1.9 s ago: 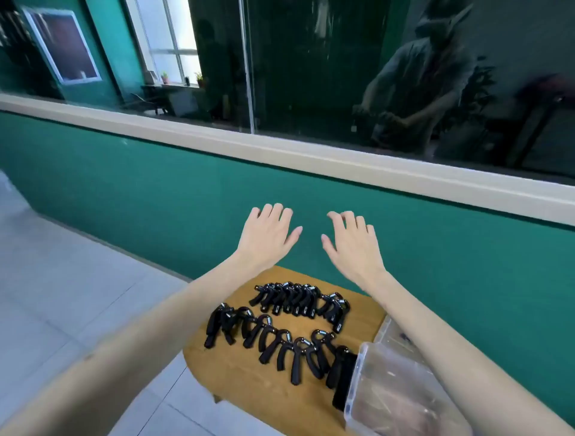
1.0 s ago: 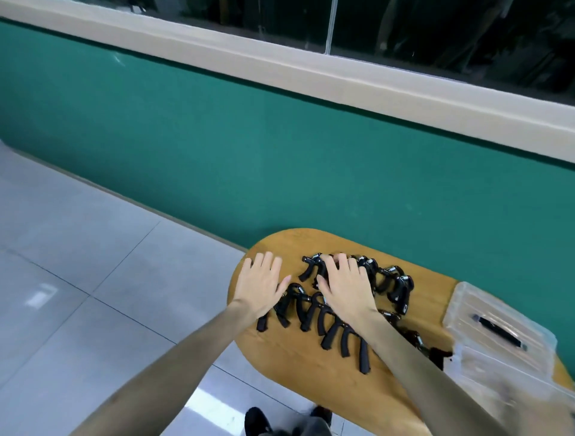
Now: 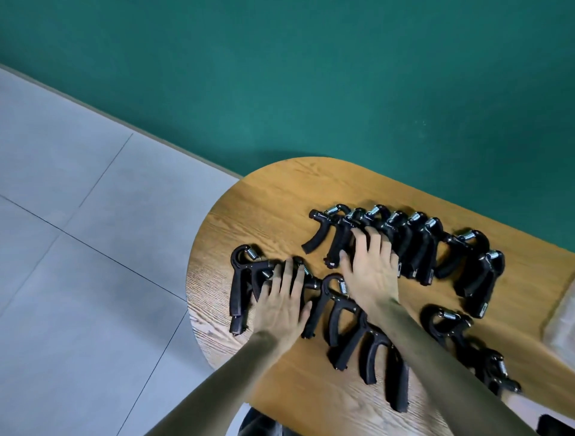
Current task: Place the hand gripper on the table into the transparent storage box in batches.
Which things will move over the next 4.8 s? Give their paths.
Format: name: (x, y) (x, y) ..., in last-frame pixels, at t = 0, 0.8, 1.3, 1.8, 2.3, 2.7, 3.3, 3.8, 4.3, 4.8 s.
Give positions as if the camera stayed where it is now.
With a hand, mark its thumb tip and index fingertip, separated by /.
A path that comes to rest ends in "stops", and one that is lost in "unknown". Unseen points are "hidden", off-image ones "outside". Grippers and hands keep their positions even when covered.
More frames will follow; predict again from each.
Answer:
black hand gripper: (292, 288) (292, 288) (292, 288) (256, 287) (256, 290) (254, 289) (237, 287) (232, 286) (239, 307) (320, 379)
black hand gripper: (326, 229) (326, 229) (326, 229) (325, 233) (302, 247) (302, 247) (303, 245) (291, 256) (324, 311) (436, 421)
black hand gripper: (349, 235) (349, 235) (349, 235) (349, 235) (337, 242) stops
left hand: (312, 297)/(298, 262) (300, 297)/(298, 257) (292, 295)/(293, 255) (265, 293)/(258, 251) (263, 298)/(253, 257) (260, 294)/(250, 253) (251, 296)/(239, 256) (246, 293)/(233, 252) (255, 322)/(243, 272) (354, 426)/(360, 372)
right hand: (345, 252)/(358, 232) (326, 240)/(343, 214) (305, 247)/(310, 218) (294, 255)/(311, 228) (297, 274)/(304, 245) (284, 270)/(291, 239) (286, 256)/(285, 223) (291, 275)/(274, 232) (310, 323)/(306, 278) outside/(444, 393)

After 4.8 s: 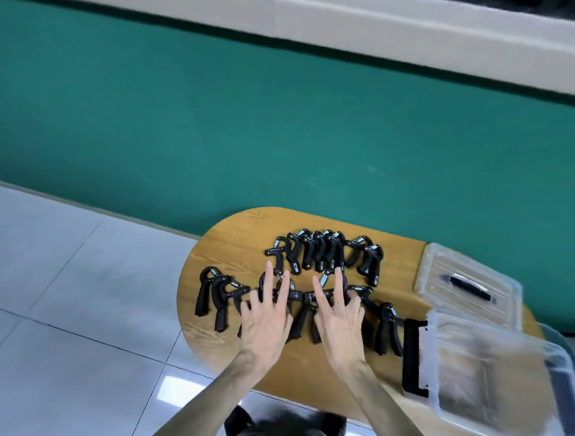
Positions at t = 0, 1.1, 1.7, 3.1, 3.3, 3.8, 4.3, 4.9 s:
black hand gripper: (272, 304) (477, 368) (451, 365) (427, 366) (426, 366) (426, 366) hidden hidden
black hand gripper: (330, 305) (534, 386) (504, 385) (475, 380) stops
left hand: (289, 310)/(282, 270) (509, 385)/(513, 341) (481, 377)/(479, 335) (459, 367)/(448, 338) (472, 368)/(456, 341) (444, 315)/(427, 295) (375, 313)/(359, 292) (359, 329)/(347, 301)
right hand: (324, 316)/(321, 278) (538, 398)/(540, 358) (509, 398)/(510, 356) (481, 372)/(481, 350) (487, 381)/(488, 352) (474, 328)/(465, 309) (404, 272)/(405, 258) (361, 258)/(370, 243)

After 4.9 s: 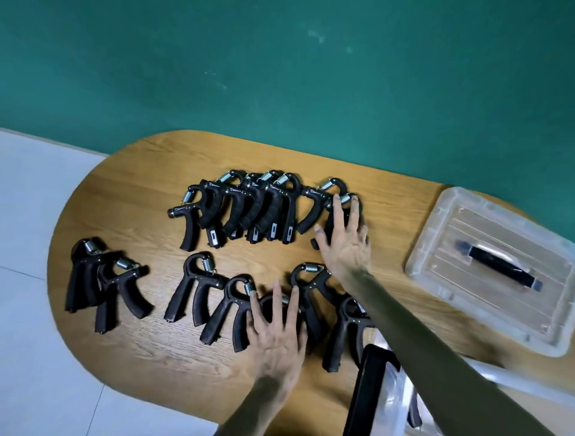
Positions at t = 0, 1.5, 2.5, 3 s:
black hand gripper: (279, 322) (295, 324) outside outside
black hand gripper: (342, 223) (404, 286) outside outside
left hand: (305, 330)/(290, 288) (316, 324)/(316, 267) outside outside/(489, 395)
right hand: (317, 224)/(338, 194) (389, 310)/(393, 253) outside outside/(526, 423)

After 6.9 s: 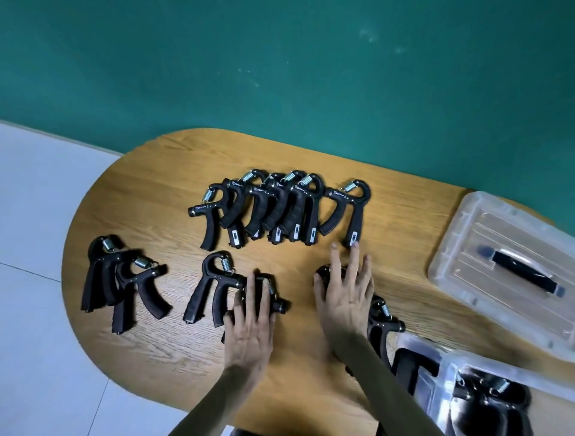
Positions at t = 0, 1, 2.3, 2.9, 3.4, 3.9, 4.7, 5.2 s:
black hand gripper: (256, 306) (272, 293) (421, 388) outside outside (465, 418) (462, 411) hidden
black hand gripper: (347, 209) (350, 210) (574, 419) outside outside (537, 435) (533, 429) hidden
left hand: (272, 313)/(258, 281) (280, 308)/(272, 261) (440, 411)/(442, 343) outside outside/(542, 414) (482, 422)/(483, 377) (491, 413)/(468, 367) outside/(533, 400)
right hand: (319, 276)/(336, 246) (338, 222)/(337, 188) outside/(570, 390) outside outside outside/(533, 405) (524, 429)/(532, 393) outside

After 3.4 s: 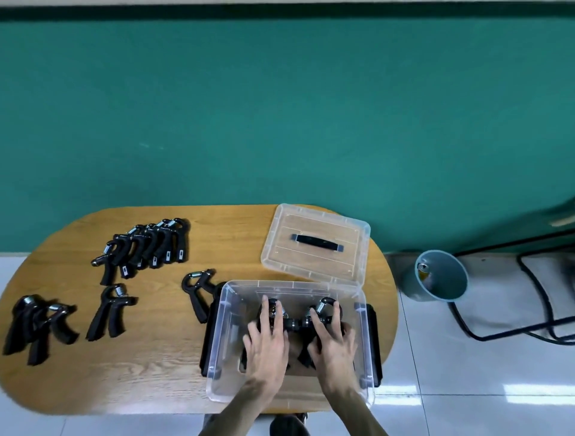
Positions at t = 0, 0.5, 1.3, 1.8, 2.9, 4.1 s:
black hand gripper: (324, 331) (316, 331) (313, 328) hidden hidden hidden
black hand gripper: (178, 239) (178, 239) (178, 239) (178, 239) (178, 239) (169, 251)
left hand: (281, 330)/(272, 299) (278, 332)/(273, 303) (282, 325)/(267, 301) (243, 300)/(237, 281) (124, 297)/(109, 282) (123, 310)/(105, 281)
right hand: (316, 345)/(311, 309) (311, 341)/(307, 312) (303, 328)/(309, 306) (258, 293)/(263, 274) (150, 257)/(159, 240) (161, 260)/(147, 239)

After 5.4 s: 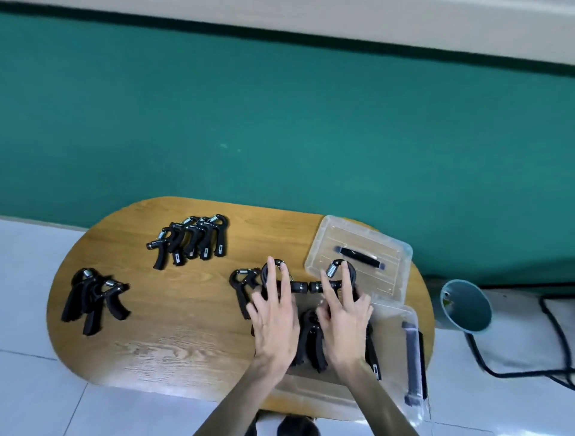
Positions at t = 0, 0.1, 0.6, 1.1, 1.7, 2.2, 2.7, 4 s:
black hand gripper: (277, 296) (293, 306) (320, 337) (313, 338) (312, 337) (310, 340) (310, 340) hidden
black hand gripper: (338, 295) (356, 308) (378, 347) (365, 343) (361, 342) (367, 342) (367, 342) hidden
left hand: (283, 308)/(274, 265) (302, 323)/(293, 277) (326, 355)/(326, 312) (318, 343)/(320, 308) (323, 337)/(318, 306) (337, 334)/(320, 305) (308, 302)/(296, 281) (110, 285)/(96, 274)
right hand: (327, 306)/(325, 271) (343, 319)/(343, 283) (364, 361)/(367, 326) (354, 357)/(358, 326) (361, 362)/(355, 322) (353, 340)/(358, 323) (317, 295)/(322, 272) (195, 245)/(208, 234)

